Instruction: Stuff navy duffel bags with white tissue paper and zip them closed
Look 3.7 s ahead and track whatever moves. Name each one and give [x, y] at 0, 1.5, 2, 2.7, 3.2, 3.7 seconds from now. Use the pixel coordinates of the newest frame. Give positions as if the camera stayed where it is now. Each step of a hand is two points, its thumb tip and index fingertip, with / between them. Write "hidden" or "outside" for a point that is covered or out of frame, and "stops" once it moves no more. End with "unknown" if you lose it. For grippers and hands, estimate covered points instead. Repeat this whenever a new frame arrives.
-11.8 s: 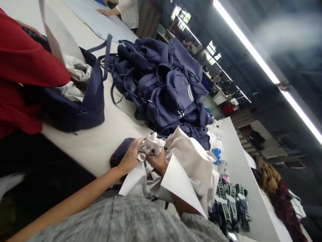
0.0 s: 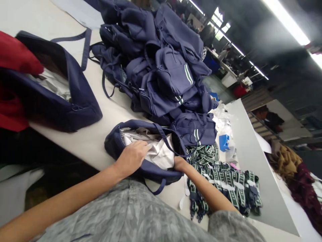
navy duffel bag: [146, 156] [138, 157] [137, 147] [137, 147] [137, 147] hidden
crumpled white tissue paper: [153, 149] hidden [145, 147] hidden hidden hidden
left hand: [146, 151]/[149, 149] [112, 133]/[113, 131] [84, 162]/[85, 161] outside unknown

